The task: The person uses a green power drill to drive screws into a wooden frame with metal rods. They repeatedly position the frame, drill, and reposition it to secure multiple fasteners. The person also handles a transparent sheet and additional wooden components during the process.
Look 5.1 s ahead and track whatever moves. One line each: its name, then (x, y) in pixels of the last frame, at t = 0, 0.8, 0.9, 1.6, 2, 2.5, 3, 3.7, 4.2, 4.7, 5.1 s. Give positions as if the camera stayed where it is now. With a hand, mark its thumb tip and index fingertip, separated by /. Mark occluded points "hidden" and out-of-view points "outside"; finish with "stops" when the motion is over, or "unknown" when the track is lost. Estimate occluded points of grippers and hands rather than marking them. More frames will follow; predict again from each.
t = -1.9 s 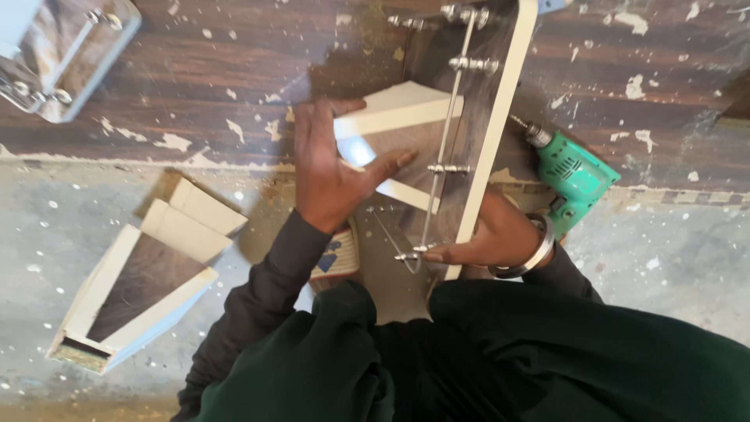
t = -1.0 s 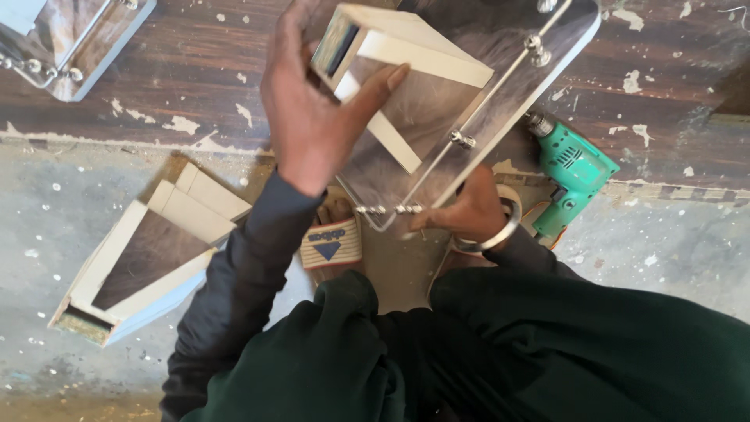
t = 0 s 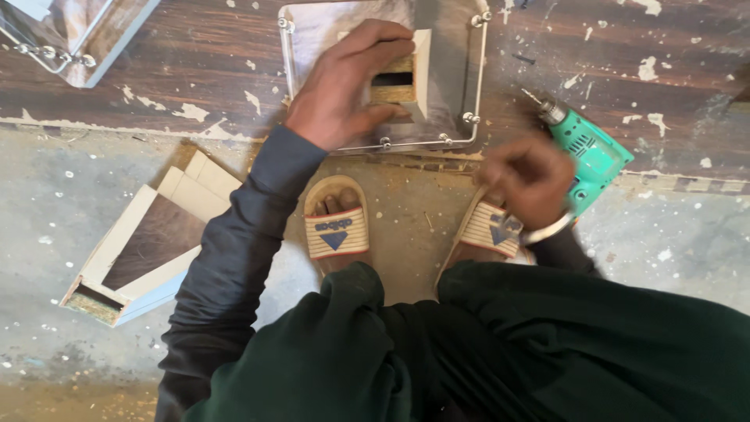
wooden shelf with metal rails and tapered bracket: (393, 76) (383, 71) (385, 72) (381, 69) (378, 66) (385, 71) (414, 61) (407, 76) (388, 73) (387, 74) (397, 78)
left hand: (404, 114)/(416, 41) (359, 144)/(329, 63) (363, 141)/(335, 49) (350, 131)/(338, 30) (348, 128)/(324, 23) (285, 80)/(284, 61) (311, 23)/outside (348, 64)/(327, 37) (332, 44)/(327, 38) (333, 40)/(329, 38) (345, 43)/(334, 34)
right hand: (488, 165)/(490, 160) (429, 121)/(427, 25) (420, 121)/(423, 21) (417, 120)/(420, 20) (432, 108)/(434, 7) (452, 40)/outside (489, 76)/(493, 29) (474, 99)/(491, 95) unknown

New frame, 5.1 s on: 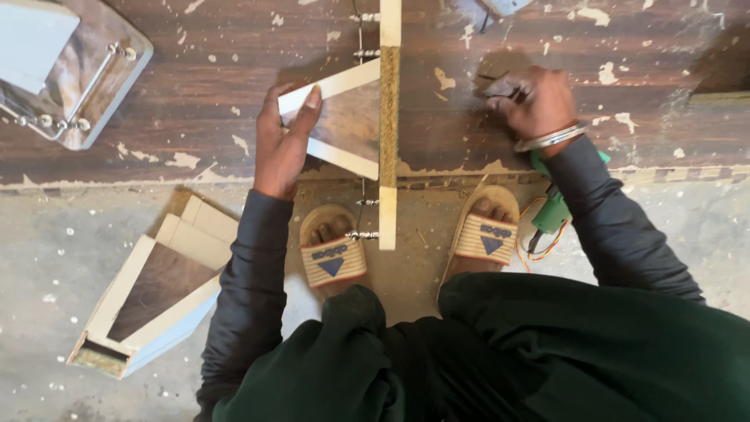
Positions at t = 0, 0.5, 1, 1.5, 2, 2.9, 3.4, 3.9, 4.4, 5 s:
wooden shelf with metal rails and tapered bracket: (369, 121) (370, 121) (367, 122) (361, 123) (373, 122) (383, 120) stops
green power drill: (555, 193) (555, 193) (555, 193) (580, 148) (595, 137) (565, 104) (588, 100) (585, 101) (573, 92) (558, 80)
black screw: (498, 96) (488, 99) (482, 97) (486, 102) (469, 111) (427, 132) (423, 139) (419, 141) (413, 138) hidden
left hand: (316, 96)/(306, 88) (316, 95)/(304, 86) (316, 99)/(304, 89) (318, 89)/(310, 91) (335, 84)/(311, 94) (358, 83)/(310, 79) (361, 85)/(315, 85) (360, 89)/(317, 89) (361, 97)/(308, 85) (361, 91)/(311, 77)
right hand: (487, 99)/(489, 90) (485, 108)/(488, 97) (535, 124)/(569, 81) (572, 167)/(572, 158) (608, 178)/(592, 158) (594, 180)/(611, 132) (583, 191)/(611, 129) (579, 195)/(614, 128) (572, 193)/(612, 125) (563, 191)/(592, 110)

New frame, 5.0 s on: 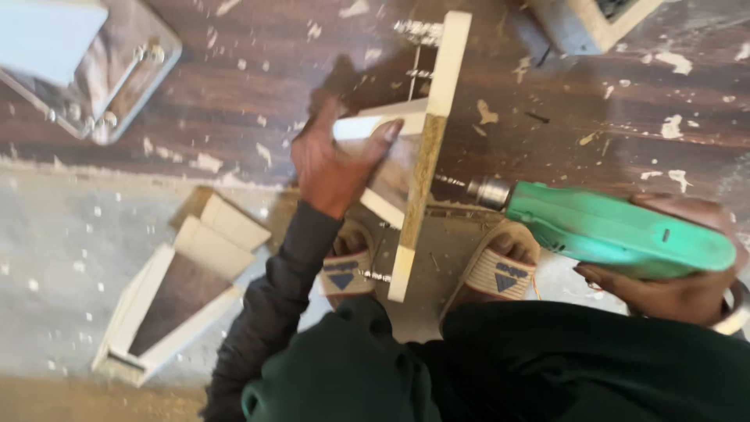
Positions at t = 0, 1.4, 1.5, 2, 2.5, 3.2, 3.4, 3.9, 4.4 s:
wooden shelf with metal rails and tapered bracket: (412, 155) (501, 172) (512, 167) (482, 144) (398, 141) (398, 164) stops
green power drill: (615, 234) (657, 348) stops
black screw: (537, 116) hidden hidden hidden hidden hidden hidden (559, 104) (554, 96)
left hand: (394, 129)/(343, 104) (435, 225)/(418, 154) (435, 269)/(452, 220) (369, 189)/(388, 168) (307, 130)/(321, 90) (355, 143)/(342, 129) stops
right hand: (592, 270)/(644, 197) (678, 166)/(554, 115) (731, 174)/(613, 100) (478, 247)/(517, 194) (504, 162)/(522, 120) (493, 121)/(512, 108) (491, 107)/(515, 101) (568, 102)/(574, 94) (571, 101)/(576, 99)

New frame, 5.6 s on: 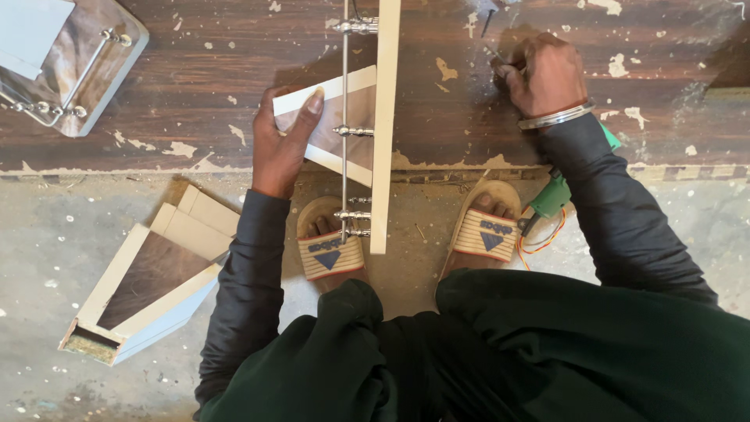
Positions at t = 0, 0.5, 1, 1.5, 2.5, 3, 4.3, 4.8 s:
green power drill: (562, 173) (562, 173) (588, 131) (591, 153) (578, 160) (557, 137) (574, 138) (574, 138)
black screw: (491, 53) (497, 52) (503, 55) (479, 75) (417, 127) (417, 127) hidden (469, 81)
left hand: (317, 101)/(304, 93) (321, 102)/(305, 94) (315, 92)/(303, 93) (328, 89)/(300, 94) (334, 84)/(309, 82) (321, 85)/(297, 90) (300, 71)/(296, 84) (299, 71)/(298, 83)
right hand: (505, 70)/(520, 64) (559, 103)/(601, 66) (575, 142)/(592, 143) (597, 177)/(583, 162) (580, 182)/(600, 158) (565, 137)/(595, 126) (487, 95)/(477, 81) (488, 104)/(485, 86)

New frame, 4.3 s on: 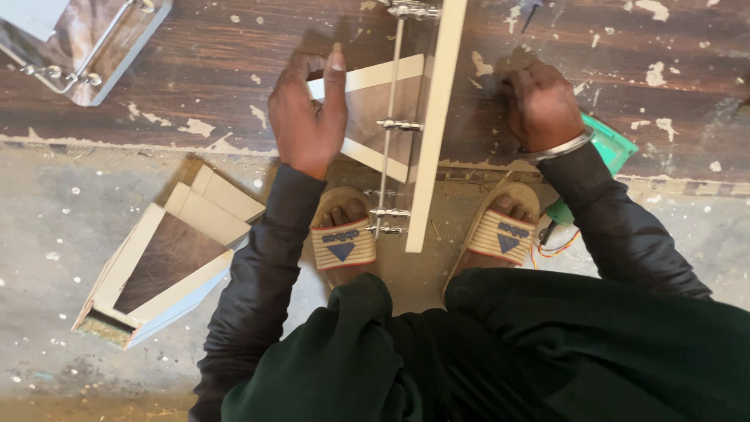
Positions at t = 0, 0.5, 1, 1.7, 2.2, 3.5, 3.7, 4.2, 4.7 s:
wooden shelf with metal rails and tapered bracket: (404, 117) (405, 116) (404, 115) (402, 117) (398, 117) (398, 120) (412, 121) (376, 116) (381, 114)
green power drill: (604, 147) (604, 147) (604, 147) (592, 145) (597, 146) (630, 185) (618, 186) (613, 136) (662, 116)
black screw: hidden (504, 79) (507, 74) (511, 79) (511, 79) (438, 151) (433, 139) (420, 110) (420, 110)
black screw: (529, 19) (529, 19) (529, 19) (529, 19) (529, 19) (529, 19) (529, 19) (529, 19) (516, 45)
left hand: (337, 56)/(328, 69) (337, 56)/(330, 68) (335, 55)/(328, 69) (334, 61)/(327, 72) (336, 65)/(323, 67) (372, 64)/(342, 63) (379, 65)/(347, 62) (345, 62)/(334, 67) (344, 66)/(327, 72)
right hand: (519, 95)/(511, 79) (519, 104)/(519, 85) (514, 85)/(524, 83) (600, 159)/(635, 149) (591, 161)/(607, 149) (605, 219)/(625, 173) (599, 223)/(620, 170) (592, 165)/(602, 153) (552, 33)/(539, 14)

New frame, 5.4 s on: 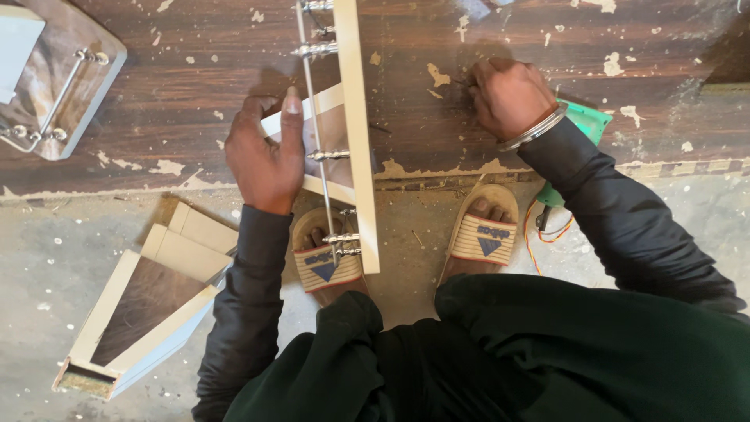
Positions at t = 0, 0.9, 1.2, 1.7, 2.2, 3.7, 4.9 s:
wooden shelf with metal rails and tapered bracket: (337, 138) (337, 138) (337, 138) (336, 136) (339, 139) (355, 139) (362, 137)
green power drill: (580, 127) (580, 127) (580, 127) (591, 117) (558, 158) (468, 150) (469, 139)
black screw: (461, 82) (471, 77) (474, 75) (471, 77) (442, 143) (399, 164) (406, 170)
left hand: (292, 98)/(277, 102) (291, 98)/(277, 102) (292, 99)/(272, 96) (291, 99)/(273, 96) (304, 103)/(272, 94) (319, 106)/(285, 104) (327, 102)/(280, 96)
right hand: (475, 91)/(483, 81) (489, 98)/(503, 76) (582, 145)/(631, 124) (572, 135)/(583, 127) (574, 197)/(571, 163) (576, 221)/(569, 172) (581, 217)/(591, 164)

